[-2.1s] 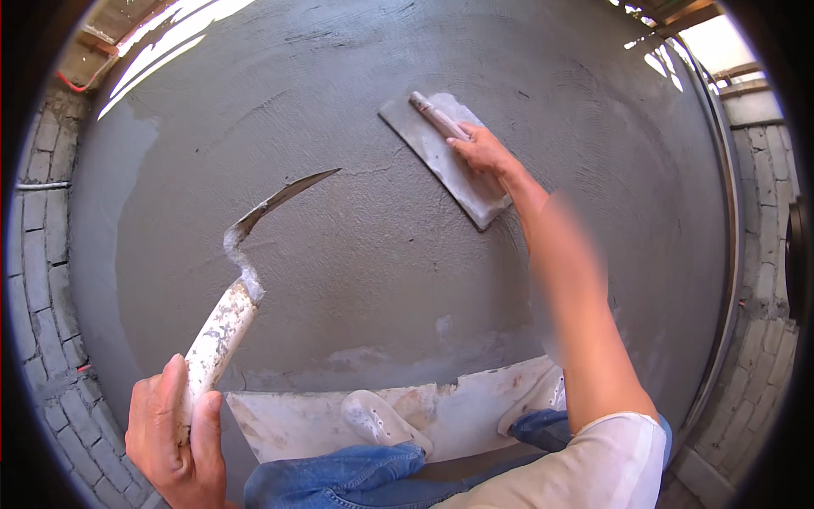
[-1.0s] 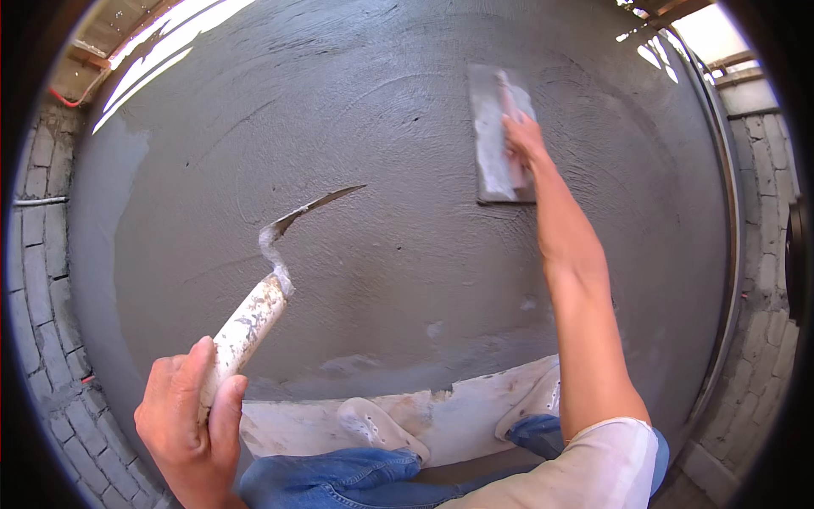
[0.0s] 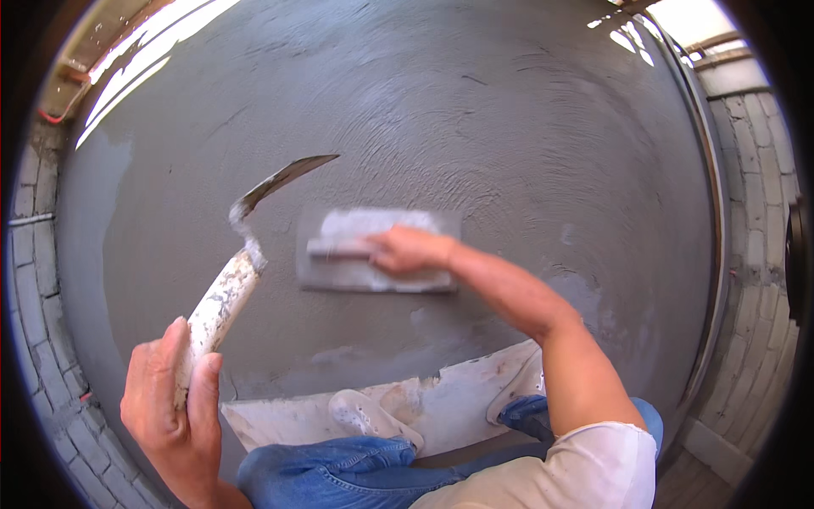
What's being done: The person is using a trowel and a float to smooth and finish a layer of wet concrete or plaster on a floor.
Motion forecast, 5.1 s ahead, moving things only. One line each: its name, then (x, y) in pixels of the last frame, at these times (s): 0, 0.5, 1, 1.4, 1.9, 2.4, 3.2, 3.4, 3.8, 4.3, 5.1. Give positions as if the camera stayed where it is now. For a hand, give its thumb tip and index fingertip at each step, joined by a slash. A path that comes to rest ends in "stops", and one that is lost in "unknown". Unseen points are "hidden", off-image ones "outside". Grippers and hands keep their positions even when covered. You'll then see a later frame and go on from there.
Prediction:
pointed trowel with white handle: (252, 249) (254, 248) (206, 248) (191, 260) (201, 236) (293, 189) (315, 202) (298, 197) (299, 192) (381, 200) (582, 323)
rectangular finishing float: (379, 251) (511, 135) (439, 140) (277, 225) (299, 332) (513, 222) (526, 195) (388, 202) (314, 312) (483, 222) (665, 384)
left hand: (200, 365)/(178, 330) (199, 374)/(176, 335) (187, 366)/(156, 338) (176, 363)/(150, 337) (156, 343)/(139, 313) (218, 290)/(205, 252) (247, 320)/(229, 274) (236, 299)/(222, 259) (234, 286)/(220, 247) (323, 295)/(298, 256) (604, 375)/(553, 358)
right hand: (376, 259)/(363, 244) (510, 119)/(515, 117) (436, 123)/(440, 126) (261, 218)/(261, 209) (295, 349)/(279, 339) (520, 211)/(523, 206) (529, 186)/(529, 183) (378, 189)/(381, 177) (307, 327)/(294, 310) (479, 225)/(474, 206) (670, 383)/(668, 381)

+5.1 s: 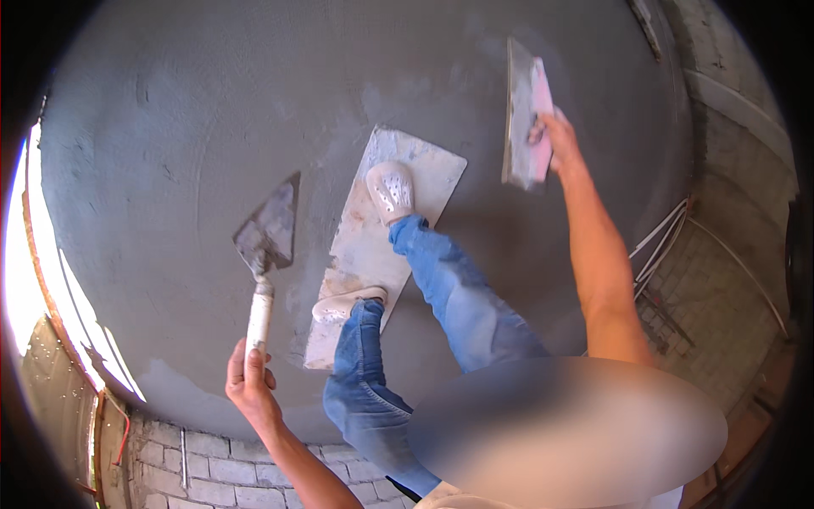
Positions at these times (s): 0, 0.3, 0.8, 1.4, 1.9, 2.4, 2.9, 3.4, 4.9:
pointed trowel with white handle: (263, 284) (253, 281) (250, 221) (198, 159) (221, 166) (234, 248) (236, 251) (225, 244) (229, 253)
rectangular finishing float: (528, 117) (522, 143) (462, 111) (366, 40) (489, 66) outside (216, 106) outside (386, 29)
left hand: (249, 351)/(247, 341) (248, 353)/(240, 342) (247, 285)/(234, 277) (198, 224)/(183, 222) (215, 234)/(198, 229) (255, 307)/(239, 304) (258, 307)/(241, 307) (247, 304)/(229, 304) (250, 308)/(233, 309)
right hand: (534, 113)/(532, 110) (537, 141)/(535, 137) (465, 113)/(471, 86) (364, 40)/(364, 29) (500, 65)/(497, 66) outside (209, 113)/(195, 115) outside (393, 28)/(392, 21)

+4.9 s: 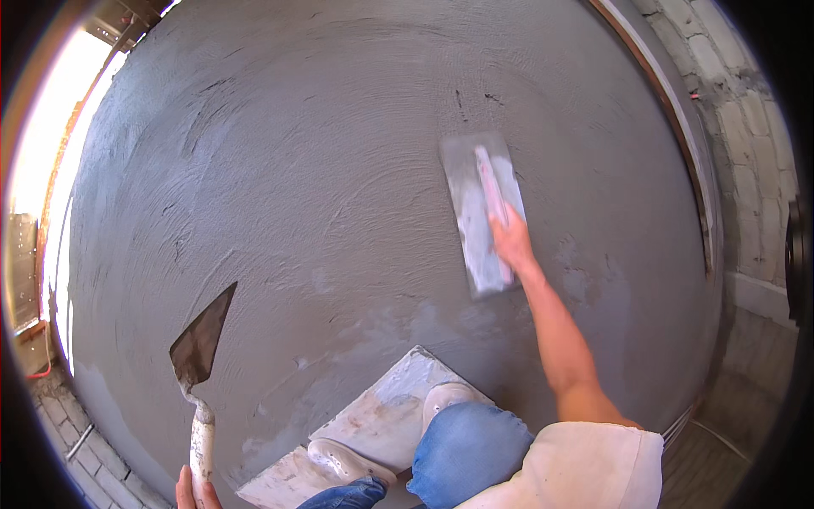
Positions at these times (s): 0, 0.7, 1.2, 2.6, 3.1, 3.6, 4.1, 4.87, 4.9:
pointed trowel with white handle: (202, 408) (198, 405) (204, 398) (201, 392) (199, 393) (209, 391) (212, 423) (187, 371) (188, 366)
rectangular finishing float: (486, 214) (513, 252) (510, 125) (325, 245) (533, 170) (574, 258) (381, 121) (350, 260) (370, 242)
left hand: (205, 483)/(185, 468) (201, 479)/(182, 465) (202, 475)/(183, 459) (201, 472)/(182, 456) (199, 473)/(180, 456) (204, 474)/(186, 456) (226, 501)/(202, 485) (184, 452)/(164, 435) (183, 447)/(163, 430)
right hand: (494, 217)/(495, 205) (531, 255)/(528, 240) (514, 102)/(516, 102) (302, 239)/(297, 220) (538, 162)/(539, 152) (586, 250)/(583, 250) (374, 109)/(377, 107) (349, 271)/(329, 247) (361, 249)/(344, 222)

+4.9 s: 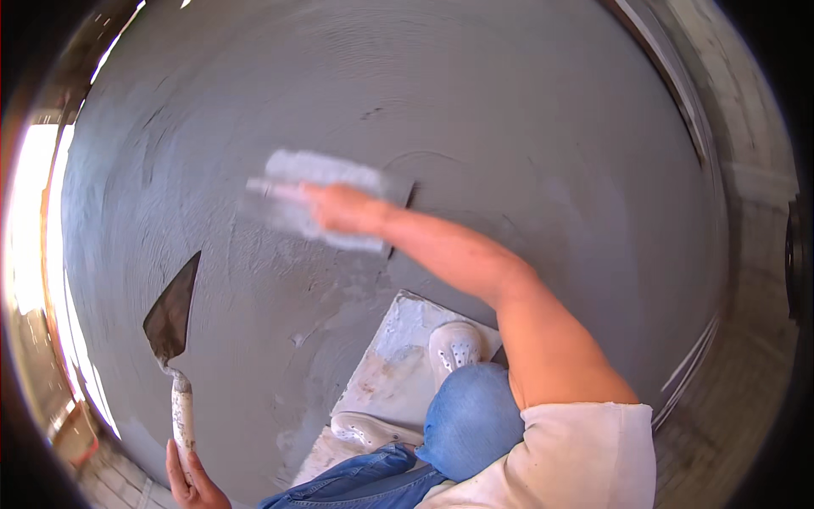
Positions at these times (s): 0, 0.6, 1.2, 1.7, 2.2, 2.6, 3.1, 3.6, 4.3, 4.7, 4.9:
pointed trowel with white handle: (179, 379) (200, 365) (220, 369) (201, 351) (206, 352) (236, 358) (244, 401) (242, 378) (246, 359) (263, 405) (263, 435)
rectangular finishing float: (327, 200) (614, 257) (640, 116) (605, 85) (627, 320) (698, 185) outside outside (671, 226) outside outside
left hand: (191, 455)/(174, 444) (187, 480)/(161, 448) (200, 479)/(175, 449) (185, 486)/(150, 444) (180, 487)/(147, 443) (206, 476)/(180, 444) outside/(216, 491) outside/(195, 480) (223, 475)/(202, 443) (261, 500)/(240, 477) outside/(256, 504)
right hand: (319, 210)/(295, 189) (621, 256)/(625, 255) (647, 106)/(643, 99) (600, 67)/(596, 47) (639, 325)/(635, 319) (712, 182)/(708, 177) outside outside (689, 225)/(680, 219) outside outside

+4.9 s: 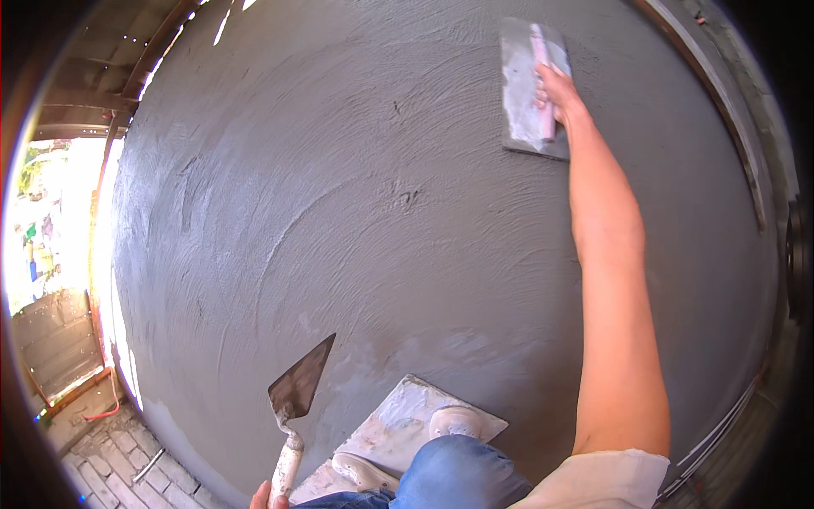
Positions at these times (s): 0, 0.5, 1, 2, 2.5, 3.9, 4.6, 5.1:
pointed trowel with white handle: (294, 438) (292, 440) (283, 424) (298, 419) (263, 402) (271, 410) (277, 406) (259, 401)
rectangular finishing float: (535, 89) (345, 263) (525, 195) (575, 307) (349, 321) (473, 201) (556, 343) (346, 278)
left hand: (280, 500)/(267, 484) (277, 502)/(263, 487) (256, 482)/(244, 465) (257, 467)/(246, 448) (241, 460)/(229, 445) (248, 464)/(237, 449) (250, 455)/(239, 439) (243, 459)/(231, 444)
right hand: (534, 66)/(531, 68) (325, 278)/(321, 268) (526, 179)/(535, 173) (584, 303)/(583, 297) (331, 318)/(328, 289) (471, 186)/(476, 176) (566, 339)/(570, 338) (336, 271)/(347, 254)

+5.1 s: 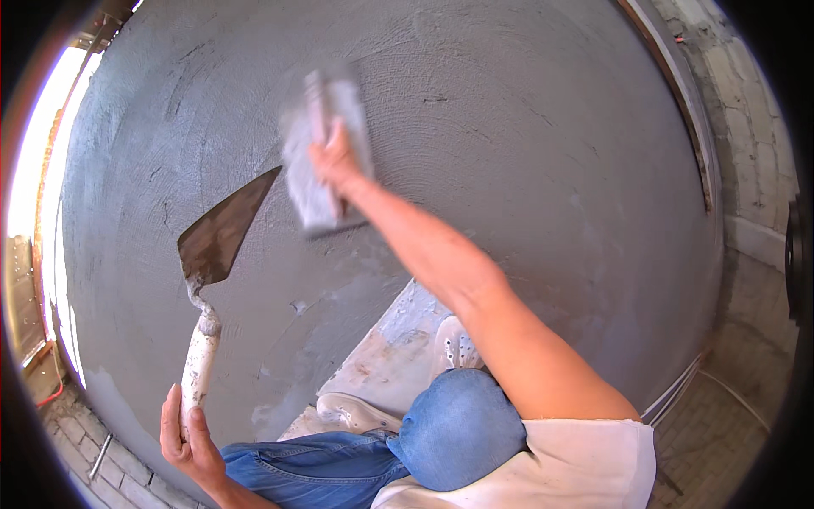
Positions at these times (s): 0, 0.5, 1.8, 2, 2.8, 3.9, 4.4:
pointed trowel with white handle: (209, 318) (202, 317) (196, 319) (187, 327) (203, 307) (151, 333) (146, 333)
rectangular finishing float: (326, 153) (398, 142) (299, 191) (268, 265) (582, 247) (299, 255) (332, 259)
left hand: (192, 410)/(175, 390) (184, 409)/(166, 389) (185, 408)/(168, 390) (179, 415)/(161, 395) (177, 397)/(165, 371) (164, 420)/(152, 402) (163, 427)/(156, 401)
right hand: (314, 143)/(327, 125) (397, 130)/(390, 103) (283, 186)/(283, 166) (266, 278)/(251, 262) (593, 244)/(594, 245) (290, 263)/(299, 240) (342, 268)/(332, 246)

